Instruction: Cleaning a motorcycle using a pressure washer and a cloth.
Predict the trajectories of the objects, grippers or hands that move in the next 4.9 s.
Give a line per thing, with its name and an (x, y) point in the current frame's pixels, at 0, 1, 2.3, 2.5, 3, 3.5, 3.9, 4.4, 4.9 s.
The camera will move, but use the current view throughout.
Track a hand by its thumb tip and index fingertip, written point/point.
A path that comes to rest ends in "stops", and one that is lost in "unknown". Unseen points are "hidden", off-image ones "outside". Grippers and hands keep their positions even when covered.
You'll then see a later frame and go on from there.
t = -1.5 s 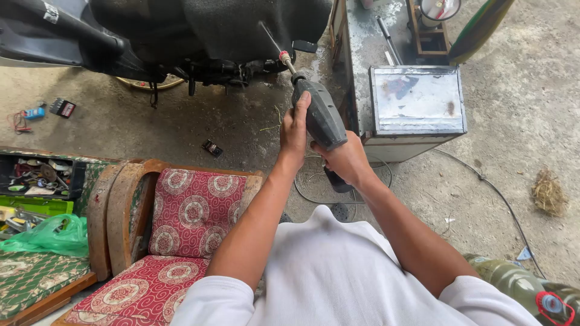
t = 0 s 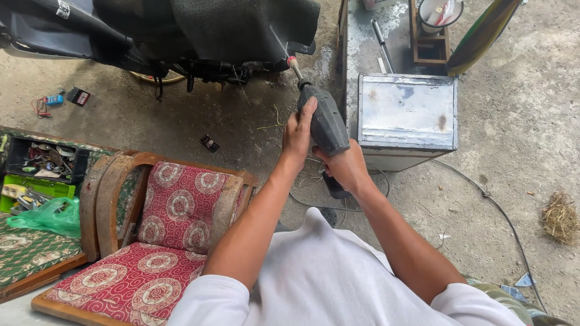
black cordless pressure washer gun: (324, 121) (346, 121) (348, 110) (344, 103) (338, 96) (348, 105) (356, 108) (349, 114) (350, 112)
dark grey textured mat: (243, 27) (243, 27) (243, 27) (243, 27) (243, 27) (248, 40) (234, 31) (246, 31) (237, 38)
left hand: (311, 101)/(320, 108) (335, 102)/(338, 115) (308, 80)/(303, 90) (290, 63)/(290, 75) (251, 93)/(252, 104) (226, 85)/(211, 96) (202, 69)/(201, 61) (210, 4)/outside (285, 41)/(275, 24)
right hand: (316, 151)/(320, 154) (333, 149)/(339, 156) (337, 136)/(343, 142) (334, 131)/(337, 134) (325, 117)/(328, 116) (334, 122)/(337, 120) (339, 123)/(344, 121) (331, 129)/(334, 127) (333, 131)/(336, 127)

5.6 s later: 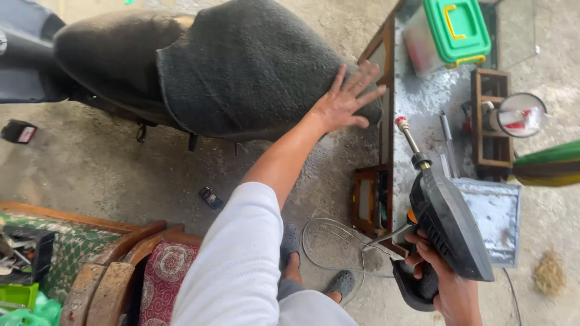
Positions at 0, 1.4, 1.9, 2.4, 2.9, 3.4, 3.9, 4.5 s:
black cordless pressure washer gun: (448, 225) (443, 228) (439, 239) (454, 248) (459, 257) (442, 285) (444, 316) (453, 311)
left hand: (369, 124)/(385, 88) (326, 122)/(318, 102) (318, 122)/(317, 117) (338, 178)/(331, 177) (392, 243)/(384, 233) (404, 292)/(400, 275) outside/(410, 311) outside/(437, 323)
right hand: (423, 244)/(423, 231) (415, 247)/(417, 230) (415, 263)/(412, 245) (428, 277)/(426, 268) (426, 284)/(424, 282) (412, 313)/(410, 308) outside (423, 320)/(421, 318)

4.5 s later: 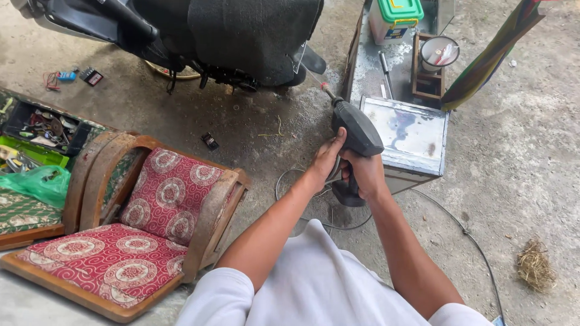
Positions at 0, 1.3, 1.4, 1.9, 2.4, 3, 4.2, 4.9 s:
black cordless pressure washer gun: (357, 129) (355, 108) (358, 102) (346, 111) (349, 101) (340, 113) (326, 119) (326, 119)
left hand: (341, 129)/(353, 152) (339, 110)/(350, 137) (342, 104)/(353, 126) (330, 113)/(342, 138) (332, 102)/(344, 122) (324, 114)/(337, 138) (311, 122)/(327, 144) (310, 121)/(328, 144)
right hand: (343, 153)/(343, 154) (340, 134)/(341, 137) (342, 129)/(343, 131) (335, 137)/(334, 138) (335, 128)/(336, 130) (329, 138)/(330, 139) (319, 145)/(319, 146) (319, 144)/(320, 147)

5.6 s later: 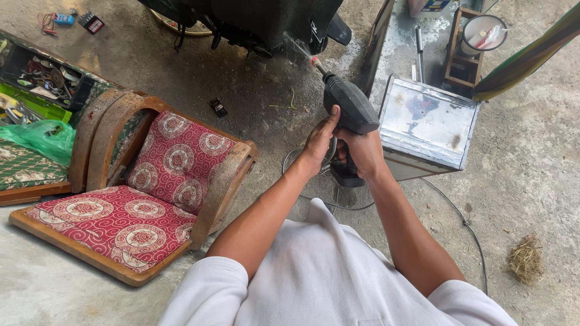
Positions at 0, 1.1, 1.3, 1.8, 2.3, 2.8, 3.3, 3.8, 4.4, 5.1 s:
black cordless pressure washer gun: (351, 106) (346, 107) (345, 108) (345, 108) (346, 109) (362, 96) (359, 91) (352, 88) (346, 88) (344, 82)
left hand: (334, 106)/(346, 133) (330, 109)/(343, 134) (329, 110)/(343, 135) (330, 110)/(344, 135) (330, 111)/(343, 135) (346, 99)/(356, 116) (343, 95)/(353, 116) (336, 92)/(350, 115) (328, 92)/(344, 116) (327, 86)/(342, 112)
right hand: (337, 131)/(338, 136) (334, 134)/(333, 138) (334, 134)/(335, 140) (333, 135)/(334, 139) (333, 135)/(333, 139) (346, 124)/(345, 128) (344, 122)/(345, 124) (339, 119)/(341, 123) (334, 117)/(335, 122) (335, 114)/(335, 117)

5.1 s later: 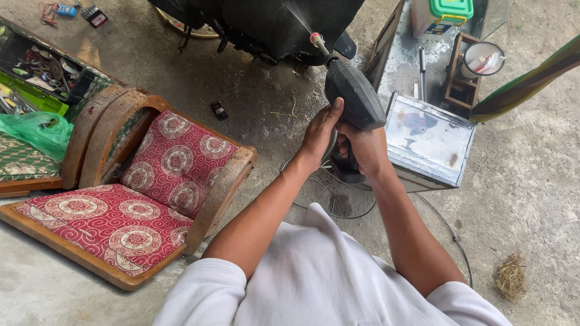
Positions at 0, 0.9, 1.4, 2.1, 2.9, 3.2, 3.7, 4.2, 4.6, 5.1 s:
black cordless pressure washer gun: (353, 96) (353, 97) (351, 98) (344, 104) (350, 96) (348, 94) (343, 105) (348, 101) (348, 97) (340, 107)
left hand: (338, 99)/(349, 124) (337, 99)/(349, 124) (333, 102)/(347, 125) (328, 108)/(343, 129) (334, 100)/(347, 123) (331, 99)/(345, 124) (327, 108)/(341, 133) (332, 105)/(347, 129) (331, 102)/(347, 128) (323, 112)/(339, 131)
right hand: (341, 126)/(341, 129) (341, 126)/(341, 129) (338, 127)/(337, 129) (333, 133)/(332, 135) (337, 125)/(337, 128) (338, 124)/(337, 126) (335, 132)/(333, 135) (336, 130)/(337, 132) (338, 127)/(338, 128) (331, 135)/(330, 137)

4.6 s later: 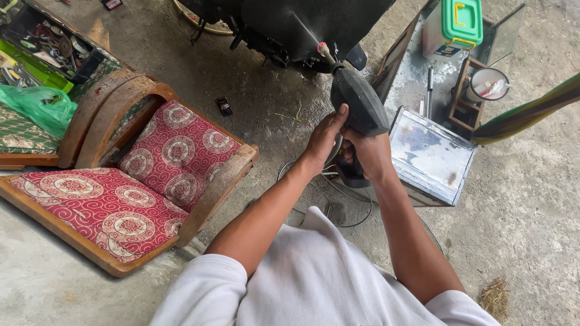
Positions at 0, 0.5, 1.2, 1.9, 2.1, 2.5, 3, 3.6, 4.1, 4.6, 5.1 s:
black cordless pressure washer gun: (358, 102) (348, 112) (355, 98) (343, 111) (343, 110) (349, 97) (342, 105) (345, 97) (336, 104) (338, 92) (330, 97)
left hand: (342, 105)/(354, 132) (332, 114)/(345, 135) (339, 102)/(351, 129) (327, 114)/(341, 135) (328, 112)/(343, 134) (333, 102)/(348, 126) (326, 108)/(342, 132) (327, 99)/(341, 123) (321, 107)/(336, 128) (320, 97)/(337, 115) (311, 101)/(330, 110)
right hand: (344, 131)/(344, 132) (337, 138)/(335, 140) (342, 128)/(342, 129) (333, 138)/(332, 138) (333, 138)/(332, 138) (338, 128)/(338, 128) (333, 133)/(331, 134) (333, 125)/(334, 126) (328, 132)/(326, 133) (327, 121)/(327, 122) (319, 124)/(318, 127)

